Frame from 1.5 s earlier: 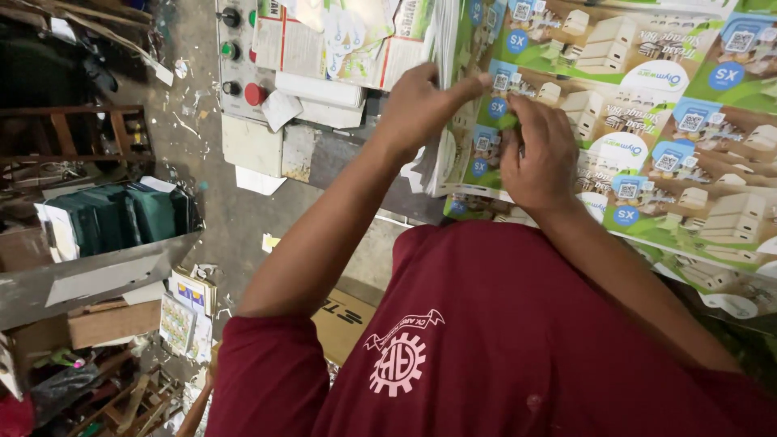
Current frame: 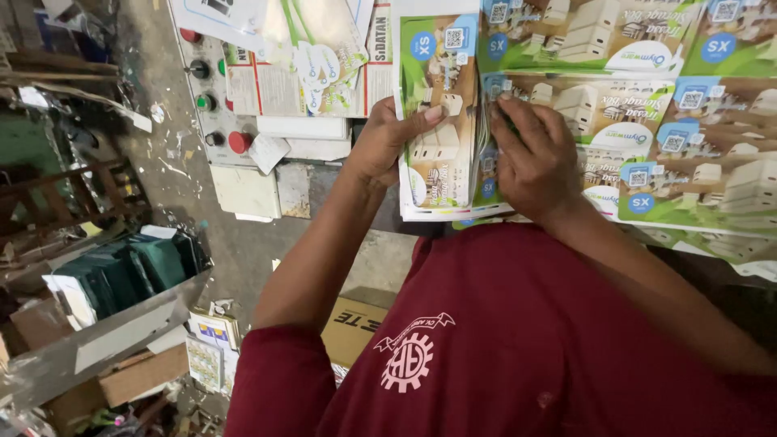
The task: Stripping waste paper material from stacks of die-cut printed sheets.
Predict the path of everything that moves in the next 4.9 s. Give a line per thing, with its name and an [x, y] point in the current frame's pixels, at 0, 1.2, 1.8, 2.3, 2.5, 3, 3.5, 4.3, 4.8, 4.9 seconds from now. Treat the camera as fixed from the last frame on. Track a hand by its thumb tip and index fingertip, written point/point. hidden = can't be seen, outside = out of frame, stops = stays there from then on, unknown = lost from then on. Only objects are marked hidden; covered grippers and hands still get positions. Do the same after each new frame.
bunch of die-cut printed cards: [438, 112] [434, 117] [446, 108] [458, 108] [467, 106] [511, 95] [572, 56] [553, 51] [564, 28] [553, 39]
left hand: [440, 111]/[435, 111] [417, 110]/[425, 116] [402, 98]/[431, 116] [403, 109]/[435, 128] [406, 107]/[437, 126] [456, 139]/[429, 126] [450, 122]/[435, 122] [548, 115]/[503, 46] [577, 78]/[506, 72] [577, 73]/[513, 66]
right hand: [500, 131]/[486, 112] [484, 157]/[467, 137] [471, 141]/[472, 136] [458, 148]/[466, 135] [453, 149]/[497, 87] [510, 131]/[519, 104] [591, 100]/[577, 75] [580, 105]/[566, 67] stops

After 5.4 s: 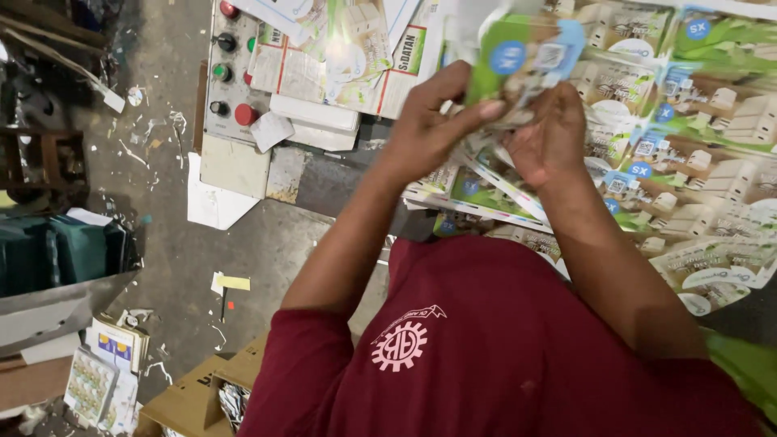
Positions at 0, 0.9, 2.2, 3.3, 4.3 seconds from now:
bunch of die-cut printed cards: [520, 75] [335, 32] [344, 51] stops
bunch of die-cut printed cards: hidden [455, 108] [455, 108] [457, 111] [498, 81]
bundle of white waste paper strips: hidden hidden hidden [413, 160] [458, 156]
left hand: [486, 88]/[482, 80] outside [430, 117]/[415, 106] [428, 116]/[434, 104] [411, 104]/[404, 84]
right hand: [543, 92]/[530, 95] [477, 179]/[477, 151] [473, 158]/[465, 121] [478, 165]/[470, 129] [502, 121]/[512, 100]

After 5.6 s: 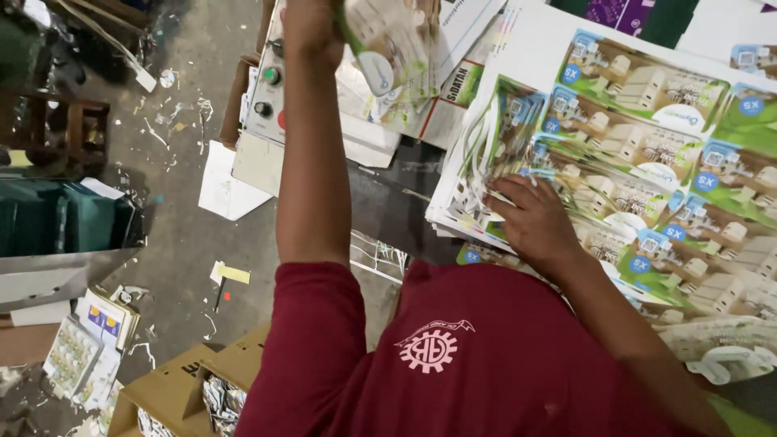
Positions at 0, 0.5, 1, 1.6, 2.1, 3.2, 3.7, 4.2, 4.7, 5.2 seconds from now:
bunch of die-cut printed cards: hidden [402, 32] [396, 66] stops
bunch of die-cut printed cards: [507, 143] [507, 143] [507, 143] [507, 143] hidden [462, 148] [466, 145] [467, 147] [483, 144] [498, 137]
bundle of white waste paper strips: [474, 170] [474, 170] [496, 126] [510, 143] [515, 143] [519, 140] [525, 140] [499, 106] stops
right hand: [502, 211]/[488, 202] [492, 227]/[488, 179] [508, 129]/[499, 126] [500, 149]/[503, 148] [517, 154]/[505, 153] [513, 159]/[566, 111] [510, 178]/[518, 179] [481, 161]/[502, 166] [509, 170]/[504, 156] [519, 165]/[512, 146]

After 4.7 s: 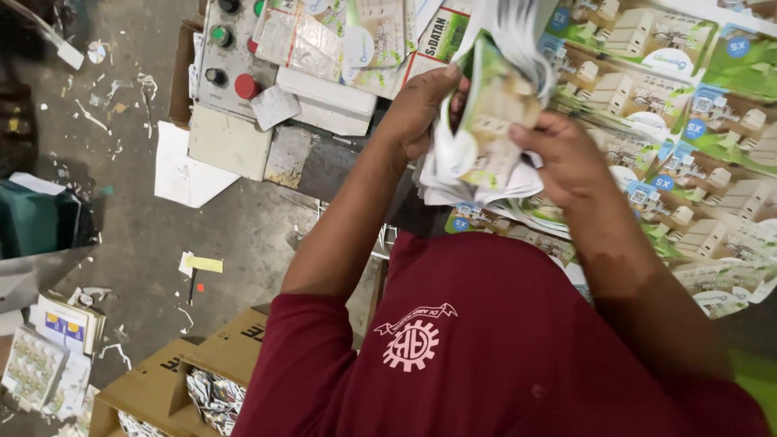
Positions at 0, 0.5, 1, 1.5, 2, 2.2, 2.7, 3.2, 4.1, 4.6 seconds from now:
bunch of die-cut printed cards: [492, 112] [515, 105] [460, 72] [319, 17] [380, 16] [366, 35] stops
bundle of white waste paper strips: [528, 67] [528, 67] [542, 98] [531, 95] [529, 91] [536, 87] [534, 96] [543, 100] [552, 91] [554, 92]
left hand: [453, 69]/[460, 90] [525, 128]/[485, 108] [447, 53]/[454, 58] [304, 10]/outside [387, 16]/outside [496, 90]/[433, 86] [447, 113]/[442, 108] [476, 121]/[451, 105] [455, 124]/[453, 101] [467, 124]/[461, 88]
right hand: [517, 138]/[509, 122] [531, 132]/[521, 111] [468, 188]/[477, 146] [469, 192]/[477, 156] [466, 192]/[476, 152] [472, 181]/[476, 149] [480, 171]/[486, 146] [487, 171]/[490, 133] [493, 171]/[501, 128] [493, 169]/[503, 134]

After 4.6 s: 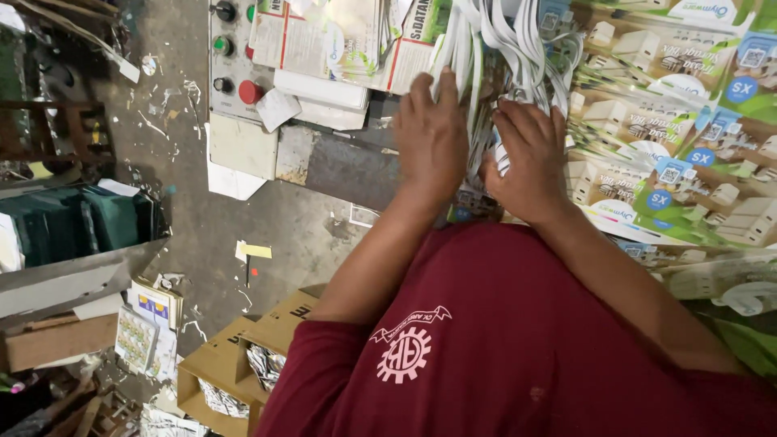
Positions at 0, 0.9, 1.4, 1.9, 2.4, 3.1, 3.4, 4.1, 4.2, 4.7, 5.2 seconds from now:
bunch of die-cut printed cards: hidden hidden [460, 66] [455, 117] [454, 105] [493, 100] [498, 89] [461, 88] [429, 125] [287, 31] [357, 24]
bundle of white waste paper strips: [516, 75] [522, 78] [523, 69] [531, 73] [529, 63] [509, 37] [491, 40] [509, 61] [504, 68] [486, 81] [476, 83]
left hand: [458, 108]/[445, 70] [468, 104]/[456, 77] [498, 112]/[483, 99] [458, 103]/[454, 74] [446, 94]/[454, 69] [450, 96]/[444, 77] [426, 160]/[432, 157] [454, 130]/[447, 124] [424, 151]/[418, 151] [264, 29]/outside [356, 16]/[309, 12]
right hand: [488, 154]/[494, 116] [488, 153]/[500, 134] [491, 157]/[501, 114] [489, 155]/[497, 134] [460, 144]/[489, 142] [520, 123]/[512, 101] [520, 104]/[520, 91] [480, 116]/[480, 135] [470, 157]/[483, 142] [465, 170]/[471, 124] [465, 171]/[471, 120]

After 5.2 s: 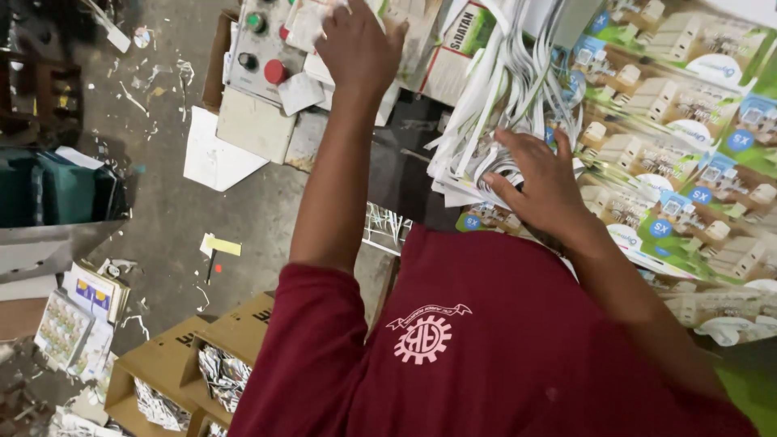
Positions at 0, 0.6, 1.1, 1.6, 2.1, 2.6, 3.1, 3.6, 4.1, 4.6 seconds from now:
bunch of die-cut printed cards: [401, 30] [385, 24] stops
bunch of die-cut printed cards: hidden hidden [504, 79] [504, 79] [504, 79] [504, 79] [504, 79] [495, 84] [497, 91] [537, 86]
bundle of white waste paper strips: [510, 100] [515, 90] [540, 79] [549, 94] [554, 95] [551, 99] [553, 99] [565, 101] [570, 103] [522, 162]
left hand: [402, 23]/[358, 11] [481, 128]/[469, 117] [535, 182]/[530, 153] [466, 115]/[447, 87] [484, 118]/[476, 102] [483, 117]/[461, 89] [481, 113]/[466, 102] [472, 114]/[472, 97] [468, 109]/[476, 75] [463, 97]/[467, 80]
right hand: [487, 179]/[499, 133] [513, 158]/[512, 132] [514, 118]/[488, 102] [513, 131]/[509, 114] [508, 135]/[507, 115] [511, 135]/[508, 113] [514, 138]/[509, 122] [525, 144]/[516, 125] [523, 141]/[515, 136] [564, 111]/[548, 88]

